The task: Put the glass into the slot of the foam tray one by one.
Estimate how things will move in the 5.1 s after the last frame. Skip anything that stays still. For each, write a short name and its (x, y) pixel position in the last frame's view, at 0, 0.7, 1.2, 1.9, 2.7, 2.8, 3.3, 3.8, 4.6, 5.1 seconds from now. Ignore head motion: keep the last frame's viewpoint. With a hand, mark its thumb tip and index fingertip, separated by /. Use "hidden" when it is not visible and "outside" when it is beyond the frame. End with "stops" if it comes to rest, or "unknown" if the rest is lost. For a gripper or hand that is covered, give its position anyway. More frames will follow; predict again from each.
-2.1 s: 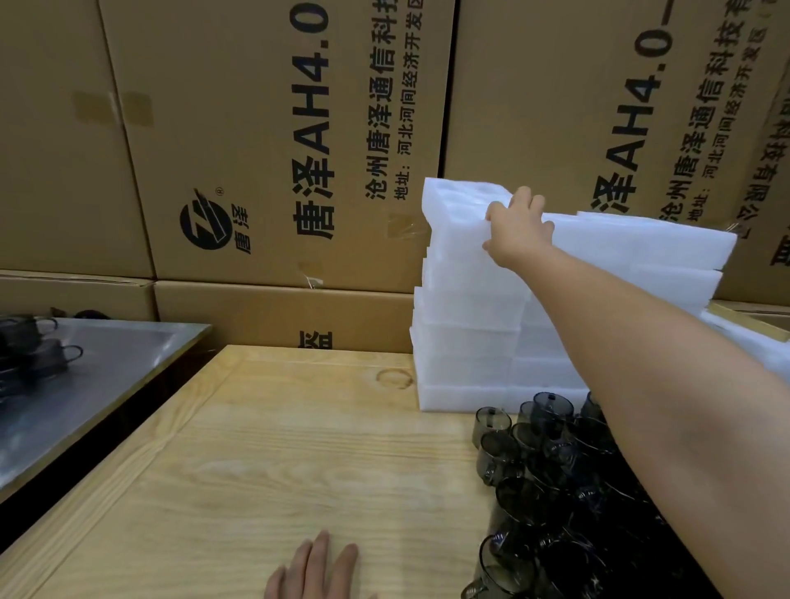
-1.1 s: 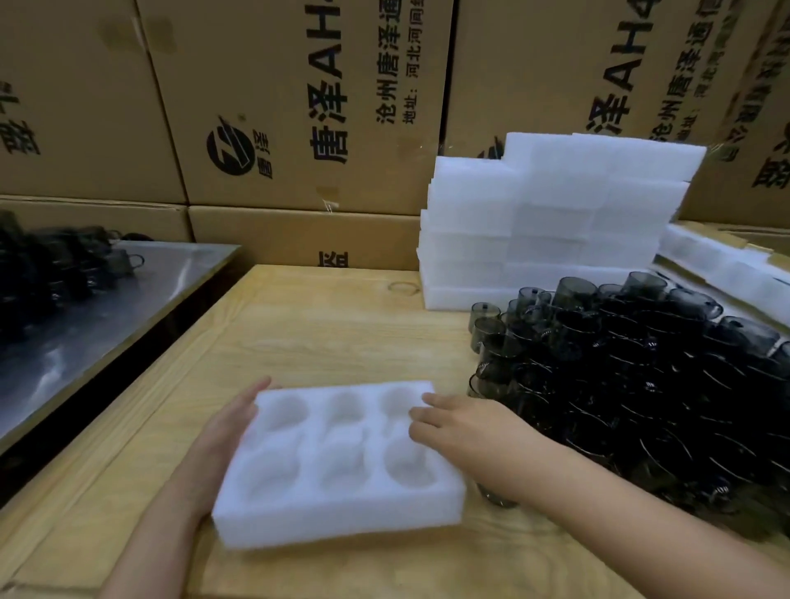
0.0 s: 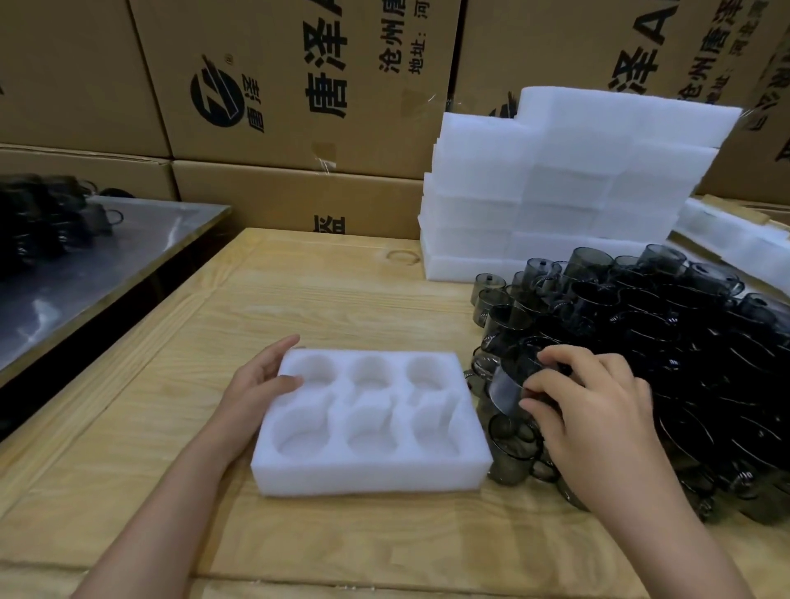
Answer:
smoky glass cup: (521, 374) (426, 353) (429, 353) (419, 366) stops
smoky glass cup: hidden hidden hidden hidden hidden hidden hidden (538, 361) (407, 296) (368, 348)
left hand: (301, 379)/(304, 336) (414, 355)/(414, 341) (412, 368)/(420, 334) (406, 390)/(416, 362) (411, 335)/(400, 304) (419, 336)/(399, 298) (427, 345)/(425, 326) (498, 335)/(485, 334) (391, 324)/(390, 330) (354, 377)/(354, 373)
right hand: (529, 423)/(532, 406) (416, 355)/(442, 360) (442, 360)/(443, 363) (438, 377)/(426, 377) (399, 352)/(411, 317) (392, 365)/(404, 316) (485, 355)/(490, 340) (519, 354)/(535, 332) (410, 291)/(417, 260) (368, 340)/(373, 305)

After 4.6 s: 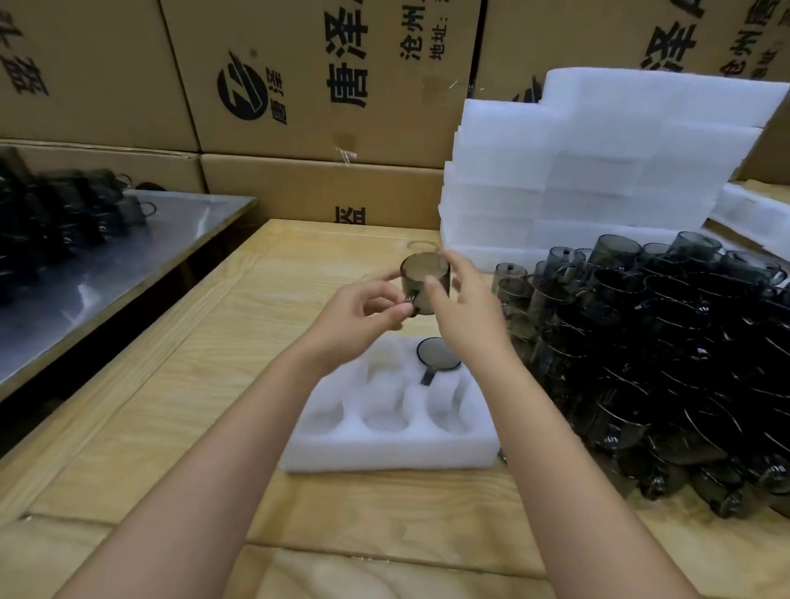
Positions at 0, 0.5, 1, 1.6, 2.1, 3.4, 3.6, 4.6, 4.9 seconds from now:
smoky glass cup: (425, 282) (385, 333) (385, 348) (386, 349) (379, 351) stops
smoky glass cup: hidden hidden hidden hidden hidden (624, 416) (637, 420) (336, 322) (327, 324)
left hand: (408, 309)/(407, 315) (372, 360)/(372, 356) (371, 370)/(355, 334) (372, 382)/(378, 325) (353, 293)/(374, 304) (558, 435)/(580, 366) (573, 448)/(607, 379) (320, 328)/(329, 281) (310, 327)/(324, 283)
right hand: (428, 277)/(435, 246) (386, 325)/(391, 292) (388, 333)/(389, 308) (387, 353)/(384, 329) (375, 319)/(386, 310) (629, 452)/(647, 411) (648, 478)/(641, 438) (340, 318)/(327, 312) (326, 318)/(313, 313)

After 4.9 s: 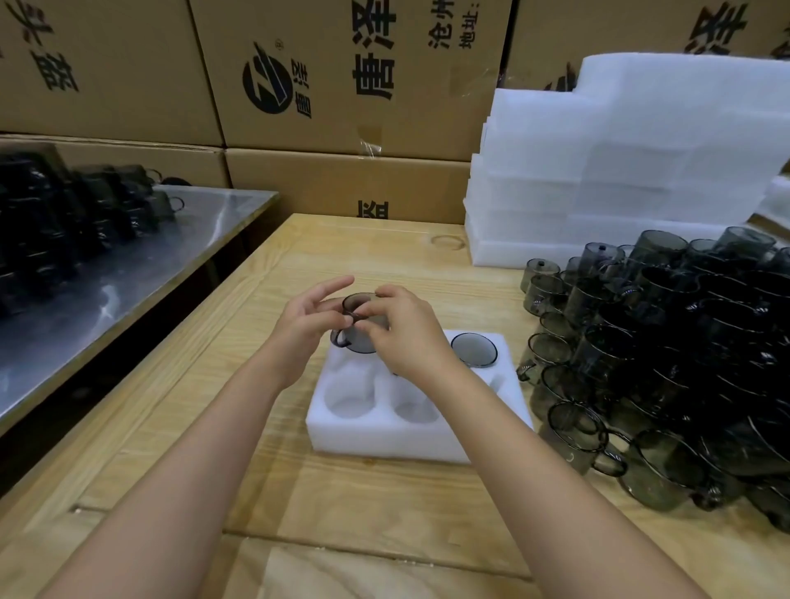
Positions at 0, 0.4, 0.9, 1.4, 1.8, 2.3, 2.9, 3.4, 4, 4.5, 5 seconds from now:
smoky glass cup: (360, 322) (354, 330) (357, 333) (370, 310) (357, 329) (360, 333) (356, 338) (367, 337) stops
left hand: (346, 325)/(358, 280) (341, 331)/(353, 291) (350, 339)/(358, 309) (368, 385)/(346, 306) (365, 380)/(354, 320) (364, 378)/(355, 324) (327, 358)/(360, 327) (309, 280)/(321, 270) (355, 298)/(339, 304) (402, 334)/(372, 312) (401, 334)/(371, 311)
right hand: (361, 316)/(347, 310) (353, 325)/(339, 317) (361, 331)/(346, 327) (381, 305)/(372, 311) (365, 333)/(359, 335) (369, 329)/(383, 333) (356, 336)/(373, 340) (358, 304)/(373, 298) (371, 300)/(377, 279) (690, 352)/(683, 315) (730, 338)/(733, 312)

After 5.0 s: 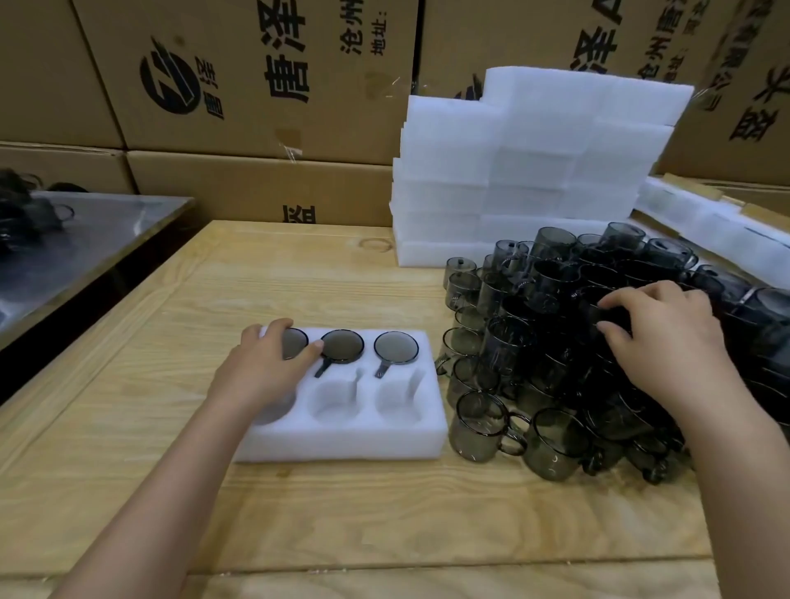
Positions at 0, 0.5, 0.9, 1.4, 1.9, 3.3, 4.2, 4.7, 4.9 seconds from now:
smoky glass cup: hidden (632, 412) (614, 408) (397, 384) (398, 388) (399, 409) (388, 398) stops
smoky glass cup: (479, 427) (479, 427) (479, 427) (479, 427) (479, 427) (479, 427) (485, 421) (482, 409) (447, 376)
left hand: (318, 340)/(289, 318) (316, 340)/(288, 317) (316, 338)/(288, 317) (314, 339)/(286, 316) (312, 339)/(288, 316) (409, 328)/(408, 309) (493, 443)/(478, 405) (498, 435)/(475, 422) (477, 408)/(451, 392)
right hand: (602, 320)/(605, 297) (591, 437)/(648, 432) (628, 422)/(631, 412) (419, 407)/(413, 405) (385, 415)/(420, 396) (372, 385)/(380, 313) (517, 418)/(519, 412) (522, 408)/(520, 394) (482, 369)/(485, 339)

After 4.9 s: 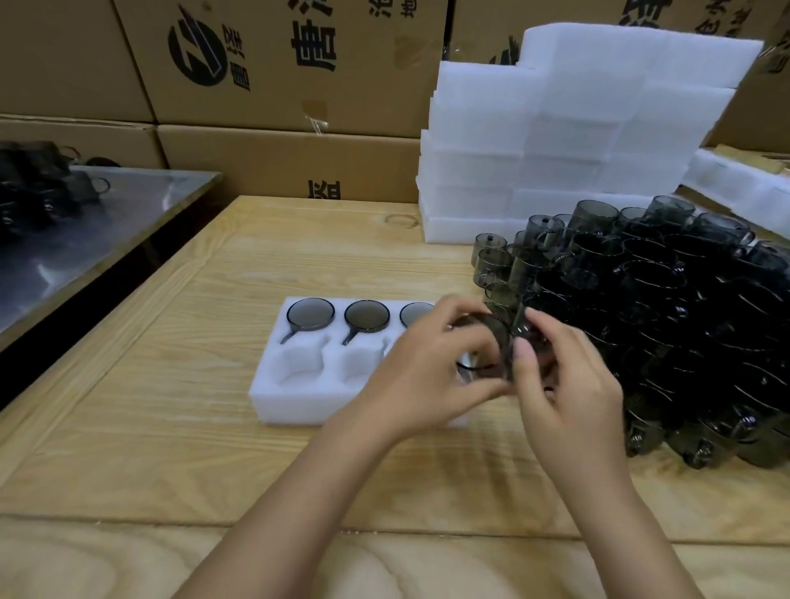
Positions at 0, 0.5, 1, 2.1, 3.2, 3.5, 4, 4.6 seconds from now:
smoky glass cup: (484, 347) (356, 335) (359, 352) (363, 365) (357, 371) stops
smoky glass cup: hidden hidden hidden (541, 316) (536, 313) (478, 305) (302, 328) (300, 350)
left hand: (514, 381)/(486, 364) (374, 351)/(361, 288) (377, 365)/(370, 316) (356, 350)/(370, 334) (261, 316)/(267, 305) (262, 317)/(269, 307) (274, 317)/(300, 311) (283, 321)/(307, 313)
right hand: (521, 341)/(523, 311) (372, 307)/(359, 312) (374, 316)/(364, 335) (373, 338)/(377, 305) (532, 330)/(541, 319) (478, 330)/(480, 322) (312, 343)/(308, 344) (309, 353)/(303, 356)

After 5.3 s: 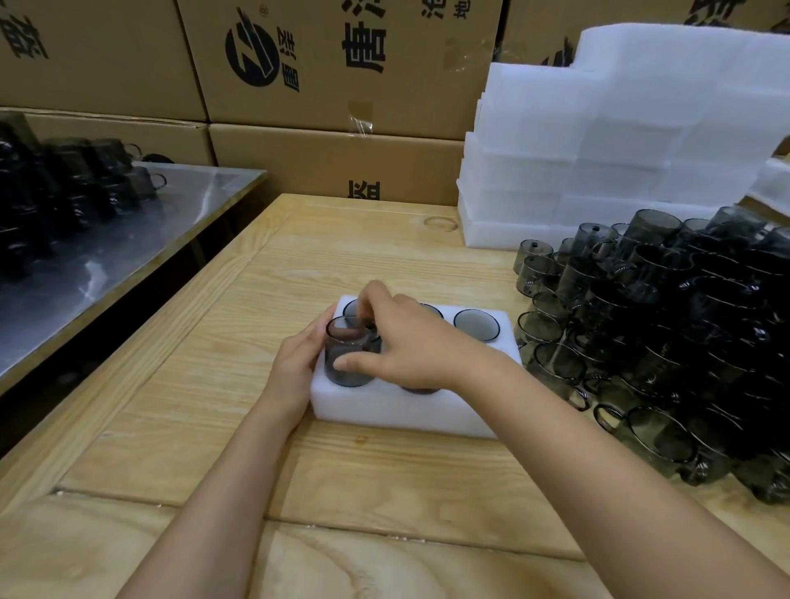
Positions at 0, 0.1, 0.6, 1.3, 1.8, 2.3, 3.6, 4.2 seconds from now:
left hand: (330, 318)/(361, 311) (332, 334)/(360, 318) (332, 338)/(354, 324) (341, 333)/(354, 344) (347, 325)/(352, 346) (328, 306)/(340, 280) (336, 314)/(338, 303) (429, 412)/(413, 346)
right hand: (335, 361)/(354, 325) (333, 357)/(336, 317) (336, 389)/(324, 330) (334, 390)/(354, 350) (337, 384)/(360, 346) (341, 315)/(352, 281) (446, 301)/(441, 284) (495, 351)/(499, 329)

